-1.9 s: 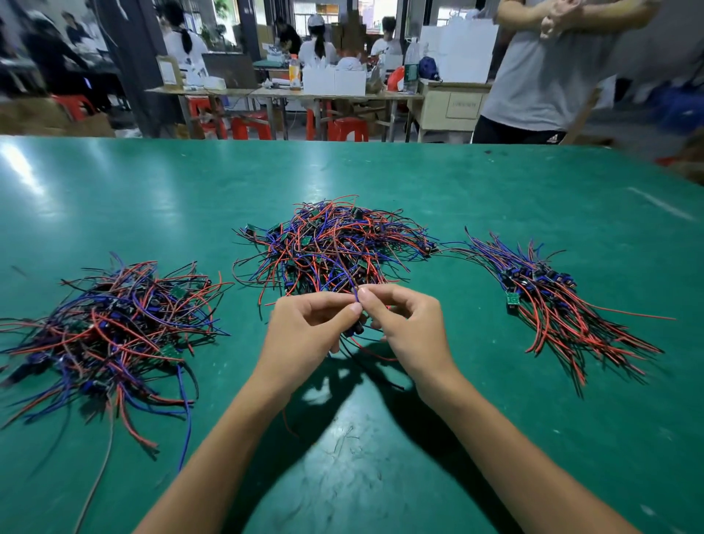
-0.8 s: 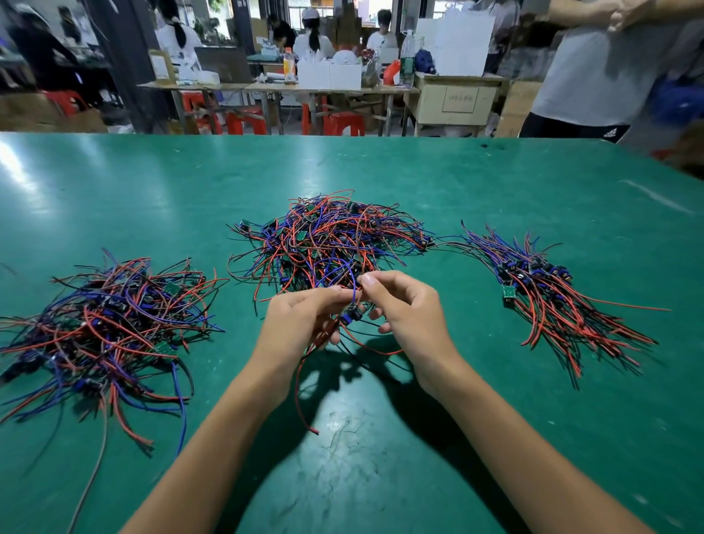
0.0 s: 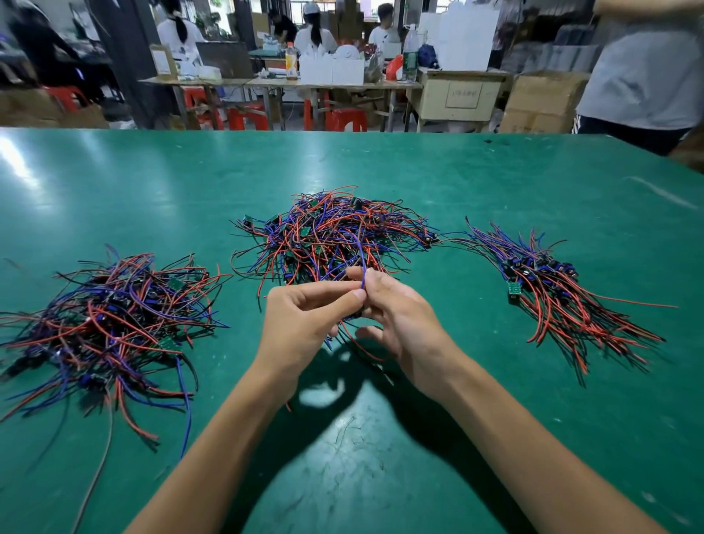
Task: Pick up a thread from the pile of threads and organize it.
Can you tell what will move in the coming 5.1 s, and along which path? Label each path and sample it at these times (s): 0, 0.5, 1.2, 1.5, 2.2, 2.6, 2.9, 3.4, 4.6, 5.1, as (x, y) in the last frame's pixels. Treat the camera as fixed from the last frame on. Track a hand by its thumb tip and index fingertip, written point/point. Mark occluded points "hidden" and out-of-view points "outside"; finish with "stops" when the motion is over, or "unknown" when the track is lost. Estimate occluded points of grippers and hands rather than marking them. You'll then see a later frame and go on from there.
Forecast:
small circuit board with red, black and blue wires: (354, 313) (356, 314) (374, 339) (369, 336) (321, 260) (336, 254) (340, 257) (376, 256) (371, 298) (363, 296)
left hand: (360, 294)/(364, 285) (361, 296)/(376, 291) (385, 323)/(394, 338) (384, 313)/(398, 324) (310, 253)/(313, 256) (315, 242)/(315, 248) (314, 245)/(320, 255) (299, 263)/(307, 237) (361, 289)/(372, 293) (363, 295)/(369, 289)
right hand: (359, 272)/(340, 279) (360, 284)/(332, 286) (444, 249)/(421, 254) (447, 231)/(421, 232) (357, 273)/(351, 274) (364, 263)/(351, 248) (370, 255)/(350, 261) (399, 244)/(388, 257) (367, 265)/(379, 268) (369, 265)/(372, 276)

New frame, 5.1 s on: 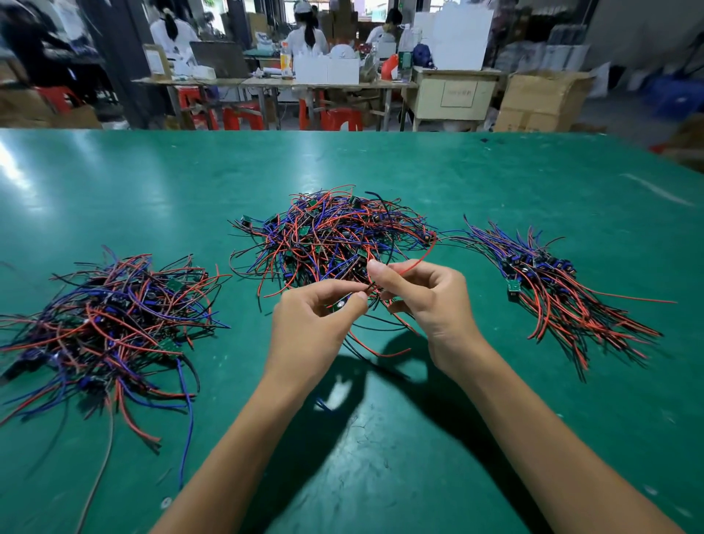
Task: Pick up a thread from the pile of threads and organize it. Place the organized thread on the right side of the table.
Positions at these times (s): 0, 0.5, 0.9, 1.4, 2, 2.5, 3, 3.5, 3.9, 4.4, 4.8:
small circuit board with red, black and blue wires: (365, 295) (352, 298) (345, 310) (352, 322) (336, 314) (411, 277) (493, 228) hidden hidden hidden hidden
left hand: (365, 293)/(372, 288) (350, 286)/(359, 294) (370, 293)/(381, 295) (376, 304)/(371, 322) (368, 296)/(372, 304) (355, 296)/(355, 314) (325, 276)/(331, 269) (322, 295)/(318, 283) (320, 292)/(319, 289) (370, 311)/(368, 315) (326, 302)/(324, 299)
right hand: (372, 263)/(374, 274) (358, 274)/(345, 284) (383, 274)/(357, 285) (413, 277)/(410, 273) (379, 261)/(354, 280) (434, 241)/(408, 251) (522, 225)/(500, 222) (399, 271)/(397, 270) (395, 280)/(390, 283) (401, 257)/(379, 259) (413, 246)/(393, 240)

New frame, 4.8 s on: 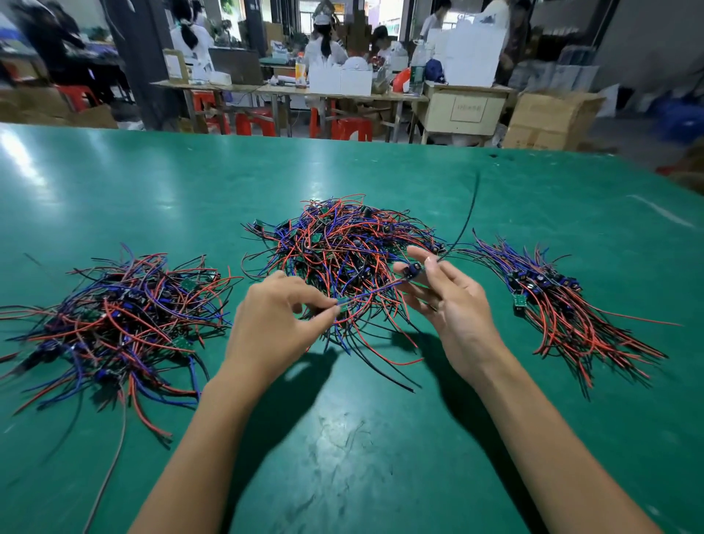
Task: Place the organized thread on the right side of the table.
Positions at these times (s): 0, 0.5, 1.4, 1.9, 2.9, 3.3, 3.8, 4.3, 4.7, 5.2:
small circuit board with blue and black wires: (411, 271) (408, 247) hidden hidden hidden hidden hidden hidden hidden hidden
green circuit board with colored wires: hidden (343, 305) (343, 305) (348, 313) (355, 285) (344, 257) (151, 307) stops
left hand: (338, 309)/(337, 305) (279, 260)/(327, 278) (312, 298)/(311, 281) (306, 302)/(311, 291) (326, 269)/(340, 271) (314, 284)/(335, 287) (335, 311)/(326, 300) (265, 316)/(271, 298) (235, 327)/(200, 306) (344, 338)/(321, 352)
right hand: (426, 258)/(406, 251) (413, 235)/(395, 232) (364, 307)/(352, 301) (341, 314)/(349, 307) (363, 294)/(362, 279) (350, 265)/(351, 261) (328, 239)/(326, 237) (399, 321)/(407, 314) (406, 313)/(414, 318) (407, 312)/(415, 318)

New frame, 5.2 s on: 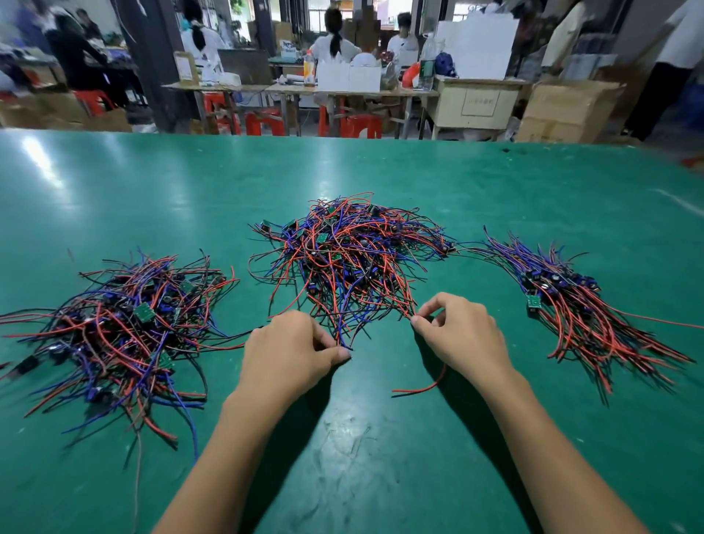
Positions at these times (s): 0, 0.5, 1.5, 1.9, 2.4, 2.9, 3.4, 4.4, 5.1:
small circuit board with red, black and blue wires: hidden (354, 326) (377, 285) (365, 284) (380, 312) (376, 344) (370, 348) (368, 368) (342, 291)
left hand: (350, 340)/(326, 354) (378, 313)/(366, 330) (353, 281)/(363, 283) (347, 287)/(341, 269) (357, 287)/(375, 287) (379, 329)/(388, 316) (383, 325)/(392, 319) (395, 348)/(401, 353) (330, 274)/(328, 272)
right hand: (415, 314)/(423, 320) (390, 309)/(397, 273) (404, 266)/(402, 259) (391, 282)/(392, 262) (396, 288)/(383, 265) (379, 289)/(369, 295) (381, 302)/(356, 315) (418, 279)/(393, 277) (353, 292)/(347, 297)

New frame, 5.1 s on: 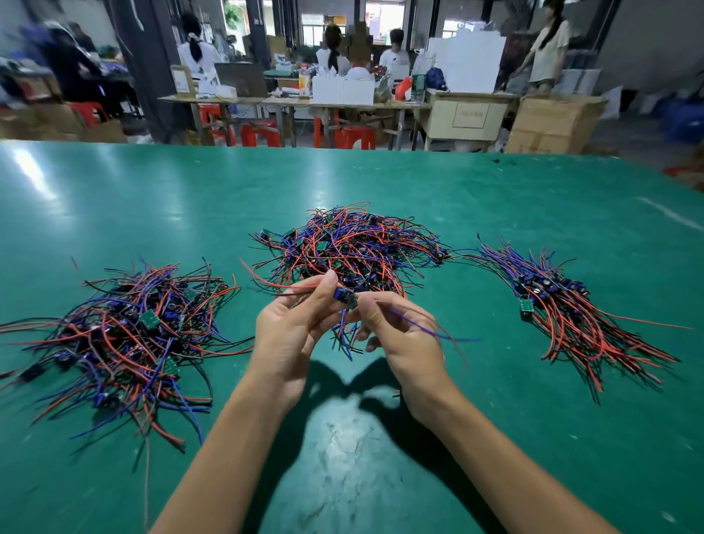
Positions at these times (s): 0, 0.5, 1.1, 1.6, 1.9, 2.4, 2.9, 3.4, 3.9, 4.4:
small circuit board with red, black and blue wires: (345, 296) (385, 292) (386, 321) (375, 341) (367, 340) (366, 338) (388, 376) (371, 339) (522, 286) hidden
left hand: (334, 280)/(332, 278) (382, 309)/(359, 277) (393, 336)/(389, 298) (384, 318)/(395, 323) (381, 321)/(385, 320) (378, 319)/(385, 318) (404, 363)/(408, 376) (383, 317)/(391, 324) (372, 320)/(385, 316) (363, 314)/(379, 310)
right hand: (356, 297)/(350, 301) (394, 278)/(378, 279) (389, 288)/(376, 286) (382, 302)/(383, 304) (380, 296)/(389, 313) (375, 299)/(351, 308) (434, 291)/(422, 291) (386, 282)/(358, 301) (514, 195)/(483, 207) (503, 273)/(536, 253)

